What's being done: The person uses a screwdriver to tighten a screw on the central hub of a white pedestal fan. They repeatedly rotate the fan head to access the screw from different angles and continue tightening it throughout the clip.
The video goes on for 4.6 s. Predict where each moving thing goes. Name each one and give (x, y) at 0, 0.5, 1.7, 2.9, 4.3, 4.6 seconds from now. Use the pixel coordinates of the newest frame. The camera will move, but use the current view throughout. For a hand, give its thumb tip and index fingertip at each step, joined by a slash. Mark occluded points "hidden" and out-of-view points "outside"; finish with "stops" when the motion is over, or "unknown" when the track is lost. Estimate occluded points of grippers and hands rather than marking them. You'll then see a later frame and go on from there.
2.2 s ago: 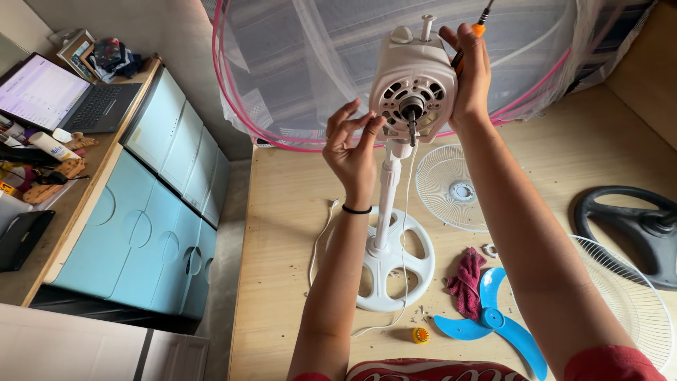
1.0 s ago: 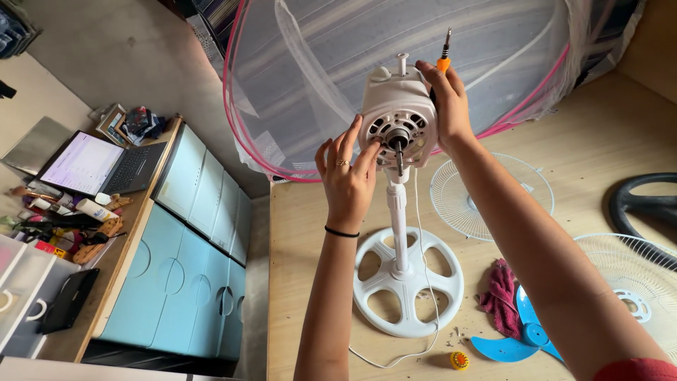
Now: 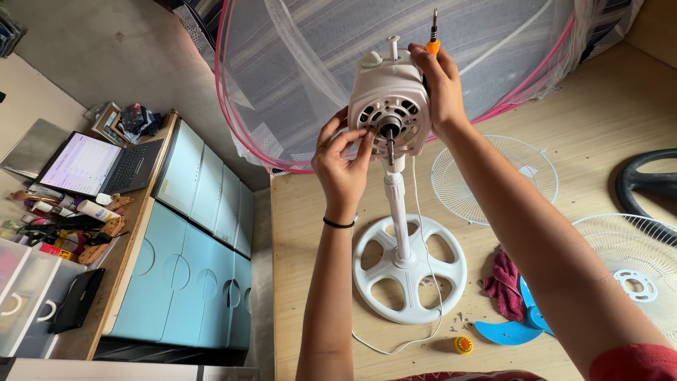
orange and black screwdriver: (433, 49) (435, 47) (435, 44) (435, 193) (389, 158) (390, 154)
white pedestal fan: (389, 108) (392, 109) (392, 109) (394, 108) (405, 111) (406, 108)
left hand: (373, 132)/(366, 130) (367, 125)/(348, 123) (367, 132)/(363, 127) (373, 124)/(369, 118) (393, 141)/(389, 122) (395, 141)/(392, 124)
right hand: (421, 51)/(413, 45) (422, 51)/(415, 46) (421, 49)/(414, 46) (442, 210)/(453, 186) (395, 175)/(388, 157) (395, 172)/(389, 154)

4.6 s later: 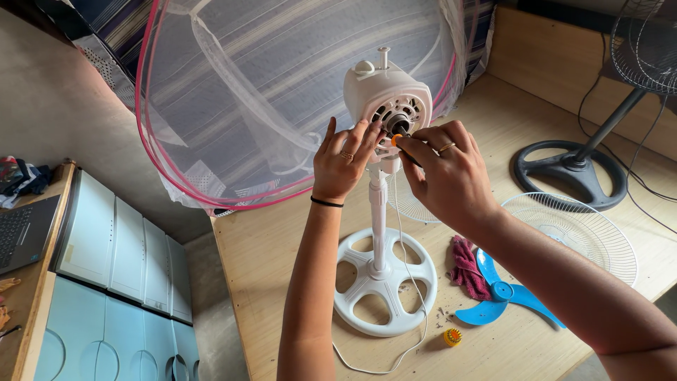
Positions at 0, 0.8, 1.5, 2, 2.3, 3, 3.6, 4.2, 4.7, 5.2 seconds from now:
left hand: (380, 138)/(380, 121) (397, 160)/(372, 117) (406, 173)/(358, 89) (397, 166)/(363, 87) (399, 160)/(363, 85) (396, 156)/(366, 85) (400, 158)/(368, 84) (402, 157)/(364, 83) (398, 155)/(364, 82) (359, 163)/(338, 124)
right hand: (405, 156)/(400, 140) (409, 161)/(399, 142) (404, 167)/(397, 143) (401, 165)/(399, 141) (395, 163)/(401, 148) (412, 154)/(414, 139) (416, 149)/(416, 140) (395, 158)/(410, 150) (398, 151)/(425, 143) (408, 164)/(409, 133)

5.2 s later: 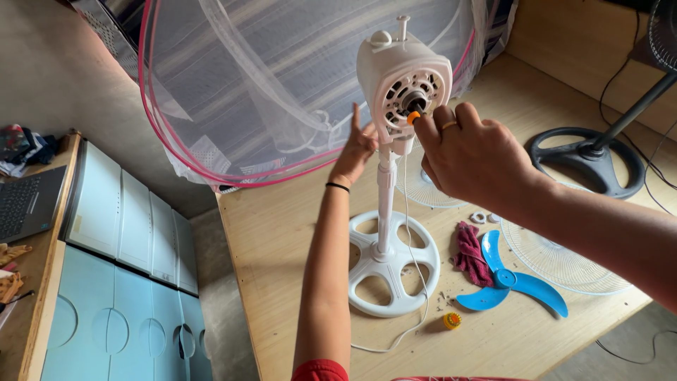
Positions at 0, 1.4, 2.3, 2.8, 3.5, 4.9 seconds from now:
orange and black screwdriver: (415, 117) (421, 114) (423, 112) (425, 115) (428, 112) (439, 106)
left hand: (374, 145)/(353, 104) (420, 135)/(351, 76) (423, 131)/(352, 80) (429, 126)/(353, 80) (431, 131)/(356, 82) (434, 123)/(357, 82)
right hand: (429, 149)/(434, 116) (444, 137)/(446, 118) (425, 131)/(446, 121) (442, 136)/(434, 112) (443, 132)/(443, 124) (455, 110)/(452, 102)

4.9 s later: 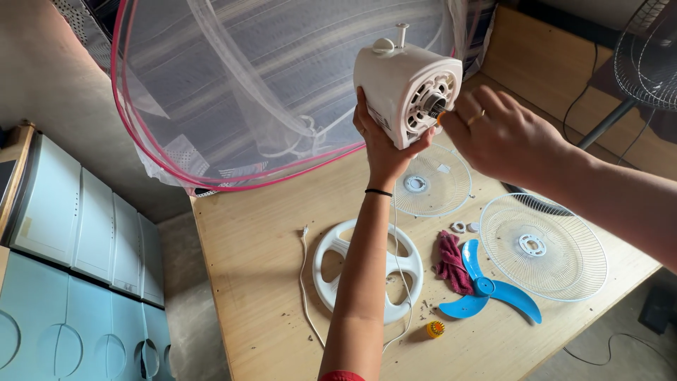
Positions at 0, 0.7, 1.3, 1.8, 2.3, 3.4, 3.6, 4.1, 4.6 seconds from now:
white pedestal fan: (406, 93) (399, 99) (361, 100) (359, 103) (360, 103) (371, 95) stops
left hand: (432, 133)/(357, 91) (428, 134)/(351, 99) (406, 123)/(321, 122) (400, 128)/(321, 127) (404, 129)/(322, 125) (402, 138)/(326, 91) stops
right hand: (457, 121)/(455, 114) (441, 139)/(458, 120) (438, 125)/(444, 110) (449, 117)/(438, 108) (434, 125)/(441, 119) (443, 124)/(448, 112) (435, 125)/(449, 117) (440, 126)/(447, 114) (449, 119)/(438, 113)

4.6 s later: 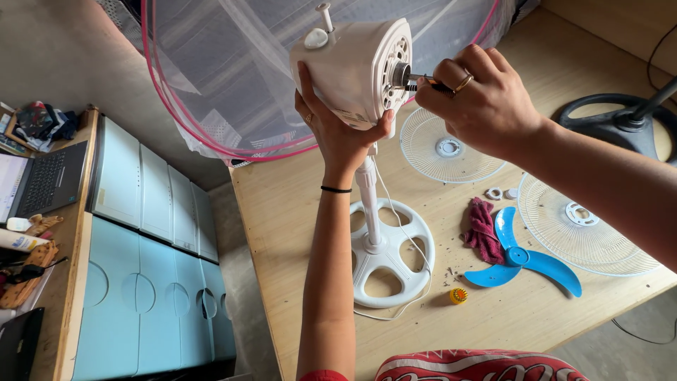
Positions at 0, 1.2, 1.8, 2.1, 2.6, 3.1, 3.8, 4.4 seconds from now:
orange and black screwdriver: (432, 87) (422, 98) (422, 97) (424, 103) (426, 102) (427, 99) (425, 94) (429, 90)
right hand: (441, 97)/(425, 91) (431, 116)/(421, 99) (437, 103)/(434, 83) (431, 116)/(437, 99) (437, 111)/(431, 99) (439, 104)/(433, 96) (432, 109)/(442, 90) (429, 96)/(434, 82)

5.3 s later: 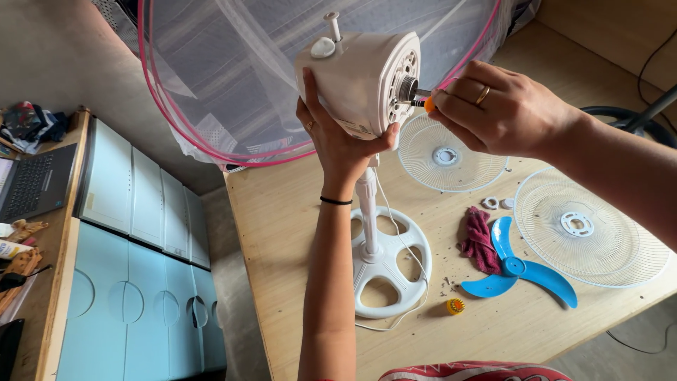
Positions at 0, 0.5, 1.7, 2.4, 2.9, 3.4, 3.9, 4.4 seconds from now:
orange and black screwdriver: (429, 105) (432, 103) (429, 106) (439, 107) (433, 115) (446, 110) (439, 109) (441, 111)
white pedestal fan: (361, 83) (361, 76) (374, 72) (374, 80) stops
left hand: (398, 126)/(308, 74) (399, 125)/(306, 73) (404, 113)/(405, 97) (400, 160)/(367, 61) (399, 147)/(375, 54) (393, 149)/(375, 57) (382, 149)/(369, 55) (379, 150)/(373, 55)
right hand: (435, 114)/(439, 104) (439, 111)/(438, 88) (431, 120)/(412, 105) (457, 125)/(452, 116) (433, 128)/(447, 118) (426, 133)/(426, 107) (446, 128)/(435, 109) (449, 133)/(432, 109)

